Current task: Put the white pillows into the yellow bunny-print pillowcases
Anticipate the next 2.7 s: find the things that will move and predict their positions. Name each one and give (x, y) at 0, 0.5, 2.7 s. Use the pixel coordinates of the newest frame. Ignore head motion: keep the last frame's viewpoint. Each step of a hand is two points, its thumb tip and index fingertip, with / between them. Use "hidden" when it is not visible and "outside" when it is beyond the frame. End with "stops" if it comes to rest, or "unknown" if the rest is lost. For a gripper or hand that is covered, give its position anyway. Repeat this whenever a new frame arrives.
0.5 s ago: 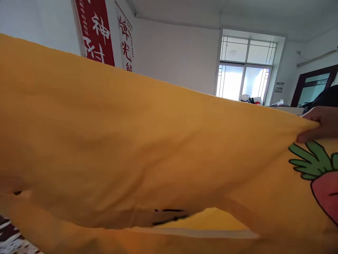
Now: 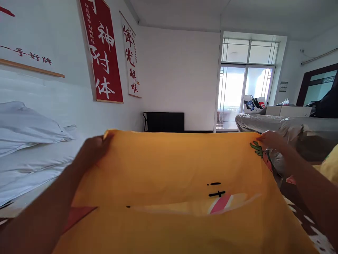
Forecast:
empty yellow pillowcase with carrot print: (177, 198) (189, 195) (190, 197)
left hand: (115, 134)/(107, 147) (148, 167)/(146, 169) unknown

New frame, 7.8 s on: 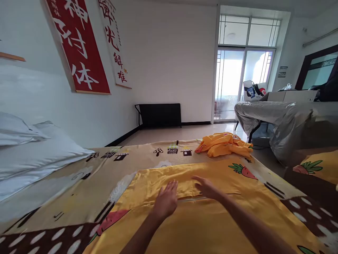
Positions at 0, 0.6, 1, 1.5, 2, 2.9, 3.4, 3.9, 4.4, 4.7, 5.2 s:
left hand: (172, 196)/(175, 183) (135, 183)/(137, 177) (182, 174)/(182, 168) (182, 174)/(180, 168) (182, 174)/(180, 168) (181, 174)/(179, 168) (165, 175)/(161, 170) (136, 179)/(133, 179) (184, 187)/(185, 180) (150, 195)/(153, 187) (133, 205)/(137, 195)
right hand: (198, 183)/(193, 179) (230, 169)/(228, 163) (186, 175)/(185, 168) unknown

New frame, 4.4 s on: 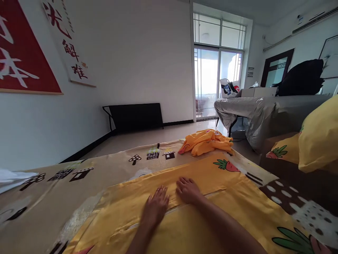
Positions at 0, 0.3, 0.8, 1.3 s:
left hand: (167, 198)/(169, 188) (123, 218)/(128, 206) (97, 240)/(104, 223) outside/(145, 235)
right hand: (177, 188)/(175, 183) (210, 179)/(209, 173) (241, 179)/(236, 171) (207, 223)/(203, 203)

